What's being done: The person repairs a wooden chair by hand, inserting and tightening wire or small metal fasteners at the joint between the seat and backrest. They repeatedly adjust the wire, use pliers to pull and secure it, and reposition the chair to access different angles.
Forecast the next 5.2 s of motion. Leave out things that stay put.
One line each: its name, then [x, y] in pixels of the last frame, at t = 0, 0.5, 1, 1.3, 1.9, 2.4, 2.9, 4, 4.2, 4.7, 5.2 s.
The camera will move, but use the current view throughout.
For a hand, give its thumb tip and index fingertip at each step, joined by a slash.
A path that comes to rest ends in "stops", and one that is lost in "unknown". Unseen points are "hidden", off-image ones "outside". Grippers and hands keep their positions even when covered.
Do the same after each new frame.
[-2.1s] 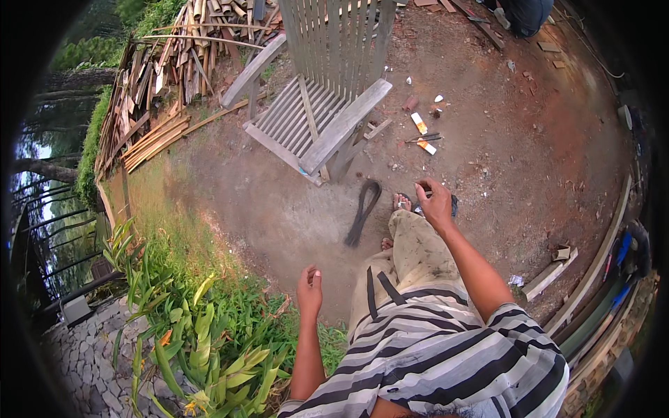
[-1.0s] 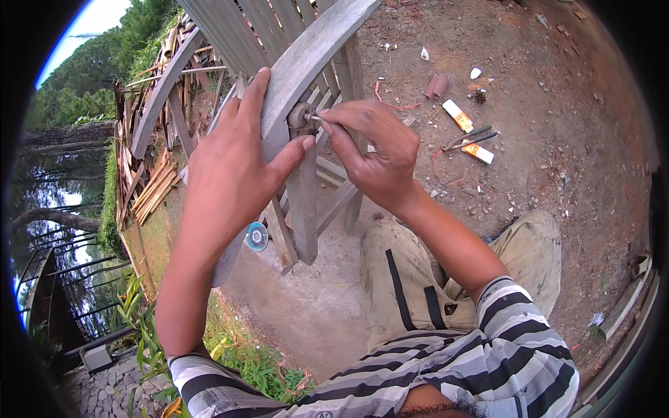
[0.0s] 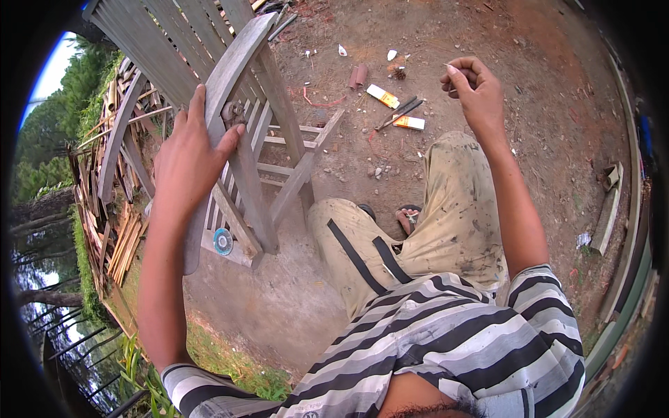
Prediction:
small silver screw: hidden hidden hidden hidden hidden hidden hidden hidden hidden [288, 104] [253, 110]
short piece of thin wire: hidden hidden hidden hidden hidden [356, 136] [359, 140] [364, 149] [356, 162] [264, 138] [244, 124]
left hand: [237, 128]/[200, 88] [232, 125]/[203, 83] [189, 160]/[150, 130] [211, 149]/[161, 118] [354, 139]/[347, 134] [355, 138]/[352, 140] [359, 143]/[351, 141] [363, 155]/[356, 151] [359, 164]/[354, 163] [277, 139]/[269, 141] [251, 126]/[247, 132]
right hand: [451, 68]/[448, 67] [484, 145]/[481, 143] [382, 143]/[383, 140] [375, 141]/[376, 140] [357, 139]/[354, 132] [360, 136]/[358, 128] [365, 139]/[364, 132] [367, 147]/[371, 143] [360, 158]/[363, 155] [297, 102]/[285, 99] [267, 107]/[262, 102]

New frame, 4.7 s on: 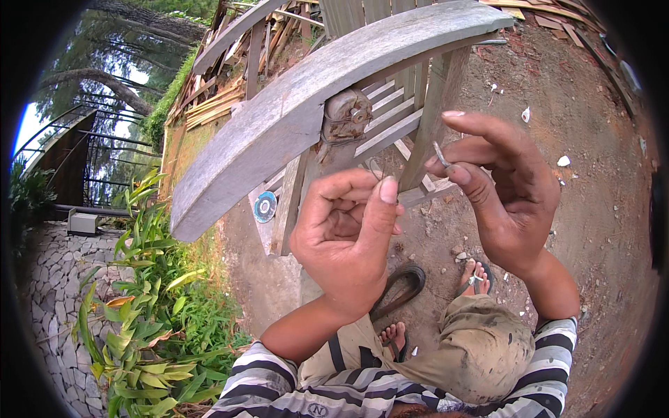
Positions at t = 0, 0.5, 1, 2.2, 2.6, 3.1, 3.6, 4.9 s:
dark metal pliers: [533, 223] [533, 223] [533, 223] [533, 223] [533, 223] [533, 223] [533, 223] [516, 218]
small silver screw: [441, 156] [387, 122] [383, 130] [375, 128] [380, 128] hidden hidden hidden
short piece of thin wire: [374, 168] [361, 130] [370, 129] [373, 131] [380, 149] [377, 154] [306, 118] [465, 232]
left hand: [389, 186]/[377, 177] [366, 143]/[358, 144] [370, 142]/[356, 147] [371, 149]/[362, 141] [334, 178]/[316, 147] [354, 145]/[360, 86] [305, 103]/[302, 85] [461, 228]/[456, 227]
right hand: [455, 164]/[442, 145] [411, 133]/[409, 123] [403, 133]/[406, 126] [395, 147]/[396, 124] [397, 146]/[395, 129] [381, 132]/[387, 120] [482, 214]/[477, 212] [514, 224]/[521, 214]

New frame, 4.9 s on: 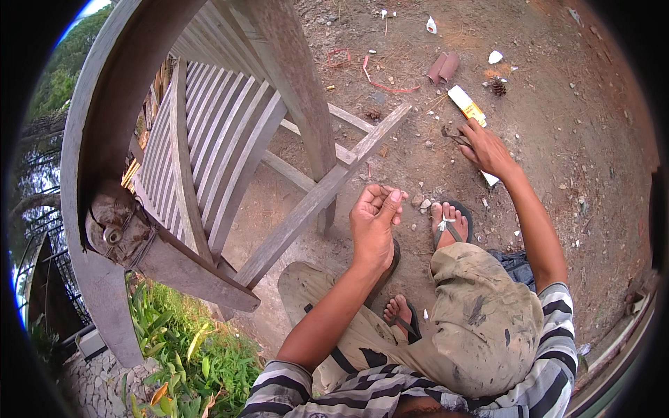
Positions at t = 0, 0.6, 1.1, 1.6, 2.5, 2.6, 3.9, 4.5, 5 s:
dark metal pliers: [460, 140] [415, 182] [410, 207] [441, 201] [458, 159] [471, 161] [531, 203] stops
small silver screw: hidden hidden hidden hidden hidden hidden hidden [401, 149] [167, 239]
short piece of thin wire: [402, 192] [390, 188] [403, 215] [400, 203] [306, 240] [275, 256] [139, 263] [168, 260] [178, 247]
left hand: [396, 191]/[390, 191] [383, 191]/[379, 188] [410, 230]/[396, 200] [379, 204]/[377, 194] [308, 255]/[290, 248] [275, 268]/[255, 262] [144, 273]/[124, 281] [179, 265]/[160, 286] [196, 256]/[176, 279]
right hand: [461, 147]/[463, 133] [395, 194]/[400, 189] [407, 216]/[415, 206] [406, 204]/[410, 194] [453, 162]/[460, 155] [465, 164]/[473, 157] [496, 179]/[498, 174] [419, 152]/[417, 145] [212, 227]/[162, 243]

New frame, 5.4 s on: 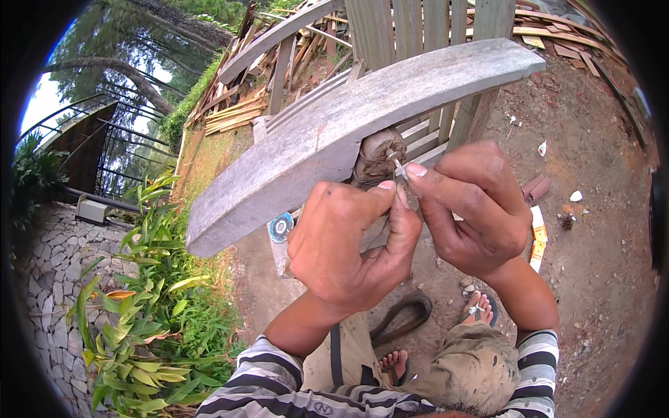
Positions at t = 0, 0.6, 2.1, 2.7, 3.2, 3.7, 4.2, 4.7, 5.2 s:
small silver screw: [400, 168] [401, 162] [409, 154] [413, 155] [409, 156] [401, 146] [405, 149] stops
short piece of thin wire: [398, 178] [408, 174] [414, 165] [415, 163] [409, 163] hidden hidden hidden hidden
thin wooden stick: hidden hidden hidden [381, 201] [371, 194] [386, 200] [448, 178] [441, 170] [433, 174]
left hand: [391, 192]/[385, 188] [407, 199]/[403, 183] [288, 159]/[276, 130] [293, 156]/[273, 129] [290, 155]/[275, 129] [283, 150]/[275, 125] [260, 150]/[259, 128] [280, 148]/[277, 125] [270, 155]/[268, 128]
right hand: [420, 186]/[415, 171] [414, 186]/[416, 164] [406, 176]/[414, 169] [403, 166]/[413, 155] [399, 166]/[406, 152] [394, 179]/[396, 149] [470, 181]/[471, 163] [471, 193]/[475, 170] [467, 202]/[461, 193]

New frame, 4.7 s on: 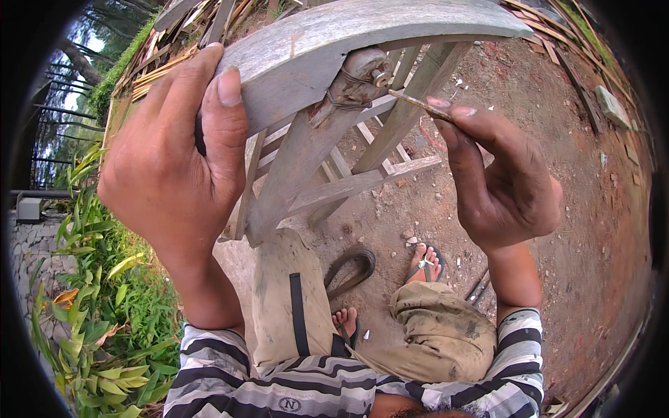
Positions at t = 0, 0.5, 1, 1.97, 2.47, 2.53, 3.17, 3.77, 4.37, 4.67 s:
short piece of thin wire: hidden hidden hidden hidden hidden hidden [420, 246] [413, 241] [408, 243] [406, 243]
left hand: [228, 65]/[224, 46] [214, 71]/[212, 47] [222, 62]/[215, 44] unknown
right hand: [448, 132]/[461, 106] [444, 140]/[451, 124] [422, 140]/[442, 122] [442, 240]/[443, 238] [450, 245]/[449, 242] [450, 245]/[450, 242] [427, 247]/[427, 249] [421, 237]/[420, 238] [413, 245]/[413, 241] [413, 247]/[414, 243]

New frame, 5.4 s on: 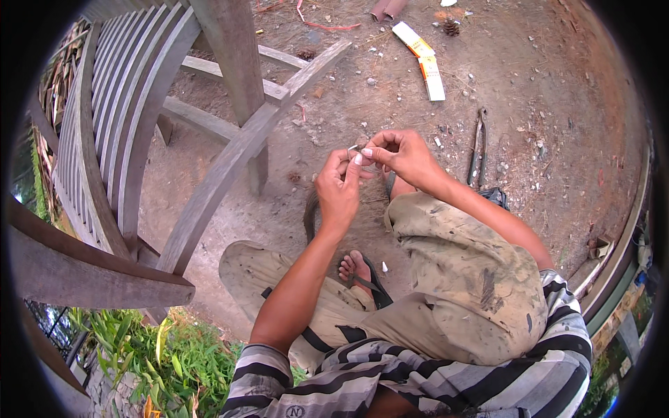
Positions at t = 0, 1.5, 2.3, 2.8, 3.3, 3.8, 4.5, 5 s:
short piece of thin wire: [359, 150] [353, 149] [338, 146] [333, 150] [318, 143] [301, 108] [342, 115] [336, 144]
left hand: [358, 156]/[358, 156] [357, 155]/[357, 155] [328, 151]/[332, 143] [320, 156]/[327, 144] [306, 148]/[312, 138] [289, 124]/[296, 115] [320, 131]/[312, 113] [304, 158]/[305, 137]
right hand: [366, 151]/[367, 154] [363, 149]/[363, 146] [386, 108]/[370, 102] [375, 121]/[362, 119] [352, 120]/[339, 118] [374, 95]/[362, 77] [363, 126]/[352, 125] [368, 148]/[364, 142]

